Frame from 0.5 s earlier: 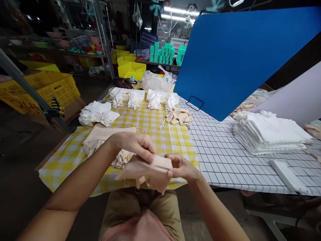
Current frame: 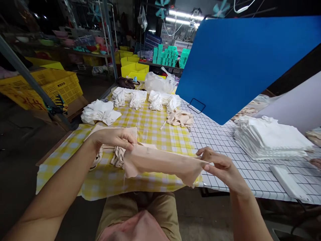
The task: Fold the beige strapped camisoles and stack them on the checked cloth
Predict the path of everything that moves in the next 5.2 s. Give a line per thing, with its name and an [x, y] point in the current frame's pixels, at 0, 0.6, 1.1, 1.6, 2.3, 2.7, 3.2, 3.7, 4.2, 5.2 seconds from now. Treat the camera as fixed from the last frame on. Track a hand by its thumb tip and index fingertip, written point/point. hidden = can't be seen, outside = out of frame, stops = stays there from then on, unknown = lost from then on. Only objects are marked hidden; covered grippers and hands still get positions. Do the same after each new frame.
beige strapped camisole: [161, 164] [161, 163] [172, 175] [162, 154] [159, 153] [159, 157] [159, 155] [160, 155] [160, 156] [162, 160]
left hand: [135, 149]/[129, 154] [134, 145]/[134, 148] [135, 141]/[133, 147] [141, 146]/[142, 149] [146, 147]/[148, 150] [143, 149]/[145, 152] [142, 148]/[144, 149] [145, 145]/[149, 145] [162, 157]/[163, 156] [159, 173]/[164, 170]
right hand: [204, 167]/[204, 172] [195, 171]/[194, 173] [219, 180]/[218, 186] [180, 157]/[182, 163] [161, 154]/[158, 156] [155, 148]/[151, 147] [164, 136]/[167, 143] [173, 137]/[172, 136] [166, 155]/[169, 159] [170, 156]/[174, 155]

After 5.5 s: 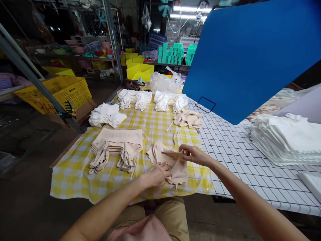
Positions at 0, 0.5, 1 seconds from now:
right hand: [181, 157]/[180, 155] [187, 172]/[190, 173] [187, 166]/[190, 171]

